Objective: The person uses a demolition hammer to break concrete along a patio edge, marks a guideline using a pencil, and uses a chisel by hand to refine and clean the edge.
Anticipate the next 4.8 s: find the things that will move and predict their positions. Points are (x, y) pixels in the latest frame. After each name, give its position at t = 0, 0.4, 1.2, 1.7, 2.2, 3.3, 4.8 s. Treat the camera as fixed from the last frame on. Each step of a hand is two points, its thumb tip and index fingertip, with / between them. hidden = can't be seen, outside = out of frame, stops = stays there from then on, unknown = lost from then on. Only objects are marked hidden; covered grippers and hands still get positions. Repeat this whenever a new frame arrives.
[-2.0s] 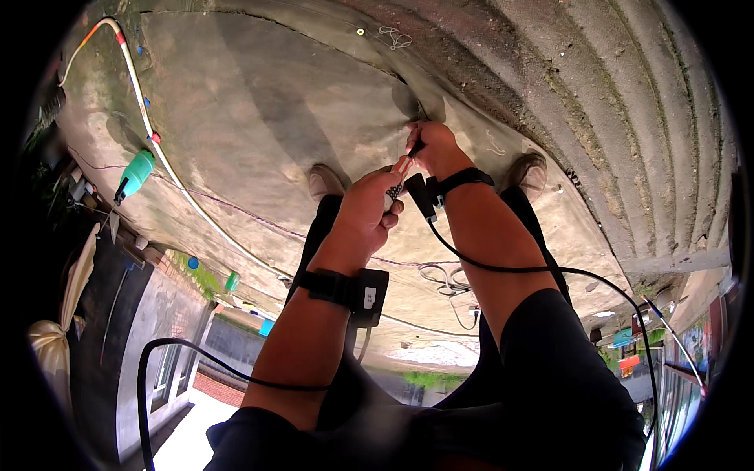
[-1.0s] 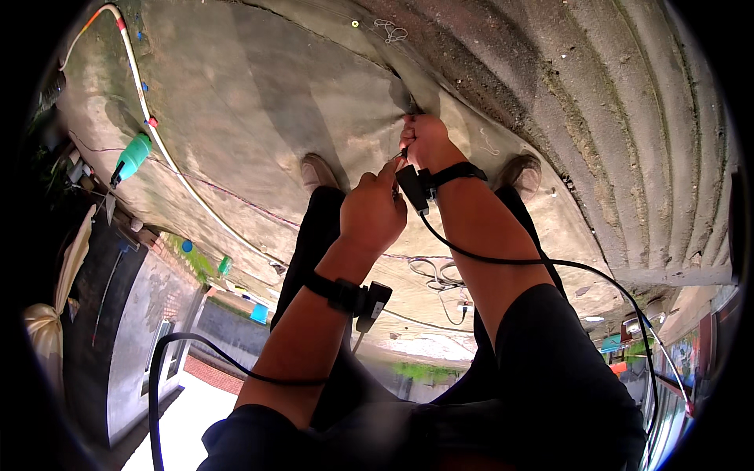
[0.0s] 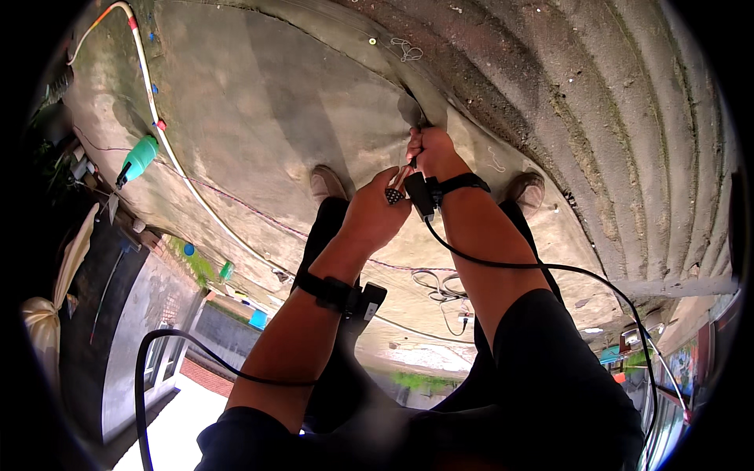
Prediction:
left hand: (408, 199)/(400, 171) (397, 196)/(399, 167) (398, 190)/(391, 162) (397, 177)/(397, 169) (398, 185)/(398, 173) (403, 191)/(392, 166) (395, 187)/(393, 179)
right hand: (421, 129)/(413, 125) (417, 127)/(408, 131) (414, 133)/(409, 131) (417, 132)/(413, 133) (417, 132)/(412, 136) (421, 131)/(408, 136) (415, 136)/(404, 143)

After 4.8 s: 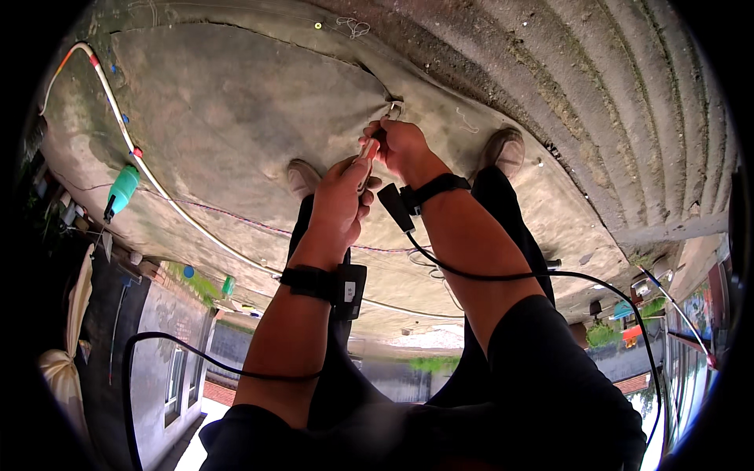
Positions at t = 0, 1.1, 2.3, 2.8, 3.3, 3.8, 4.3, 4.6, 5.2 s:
left hand: (367, 168)/(366, 162) (372, 169)/(364, 142) (371, 175)/(367, 144) (373, 162)/(376, 151) (381, 166)/(375, 140) (380, 174)/(372, 147) (380, 159)/(381, 158) (382, 158)/(371, 147) (376, 165)/(369, 140)

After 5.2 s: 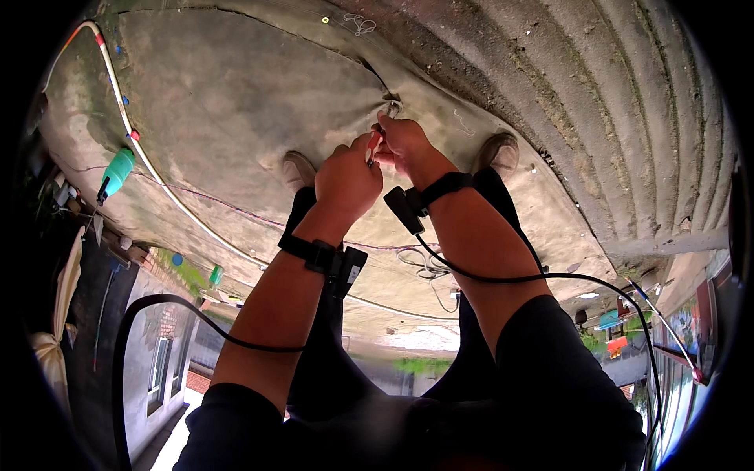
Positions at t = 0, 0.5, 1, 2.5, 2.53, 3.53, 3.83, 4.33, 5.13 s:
left hand: (374, 162)/(369, 138) (377, 161)/(365, 148) (382, 163)/(370, 154) (379, 162)/(365, 147) (379, 160)/(366, 148) (379, 161)/(369, 147) (377, 165)/(364, 152) (376, 162)/(367, 148) (377, 161)/(357, 142)
right hand: (378, 117)/(372, 131) (370, 127)/(368, 146) (376, 133)/(372, 147) (377, 130)/(375, 143) stops

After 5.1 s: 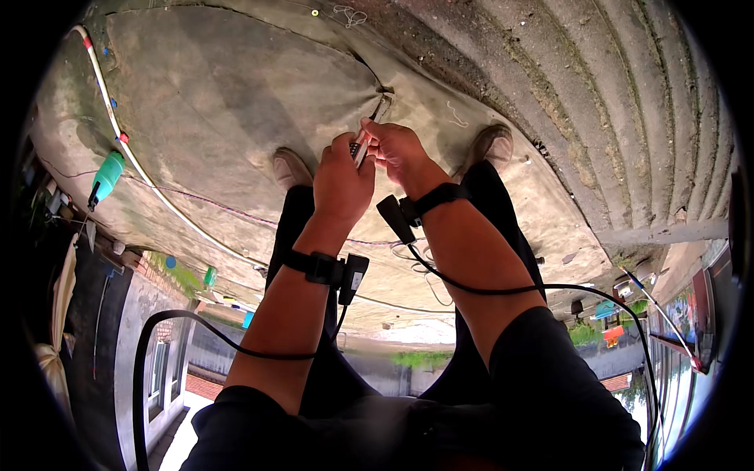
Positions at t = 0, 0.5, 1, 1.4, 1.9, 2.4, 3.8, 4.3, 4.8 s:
copper-coloured pointed hand tool with black dotted grip: (362, 146) (369, 146) (367, 141) (370, 148) (359, 141) (360, 133) (369, 124) (375, 127) (297, 152)
left hand: (367, 153)/(346, 134) (367, 147)/(363, 150) (368, 149)/(353, 146) (356, 144)/(352, 147) (365, 148)/(350, 140) (361, 144)/(349, 138) (368, 131)/(370, 138) (381, 141)/(365, 132) (300, 172)/(297, 159)
right hand: (368, 118)/(362, 135) (371, 116)/(366, 131) (369, 128)/(366, 137) (370, 120)/(363, 131) (364, 121)/(362, 132) (372, 118)/(365, 129) (438, 62)/(444, 58) (439, 91)/(449, 80) (428, 247)/(433, 224)

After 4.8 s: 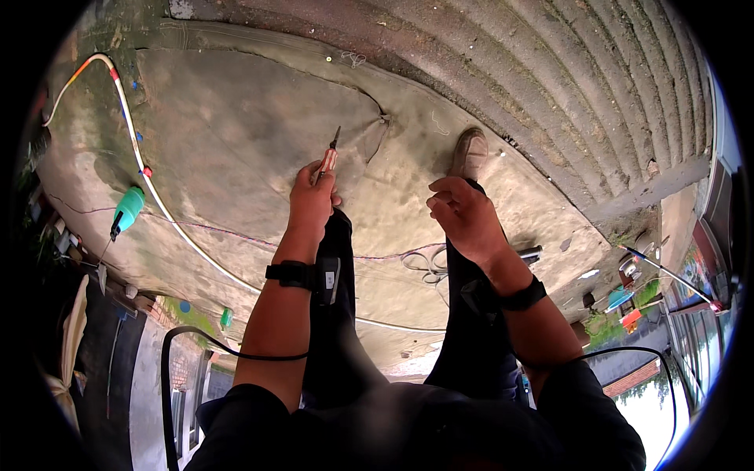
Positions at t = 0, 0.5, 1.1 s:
copper-coloured pointed hand tool with black dotted grip: (329, 159) (274, 237) (260, 264)
left hand: (333, 172)/(328, 166) (275, 251)/(272, 237) (259, 286)/(252, 267)
right hand: (435, 205)/(436, 190) (411, 305)/(414, 289) (482, 309)/(487, 290)

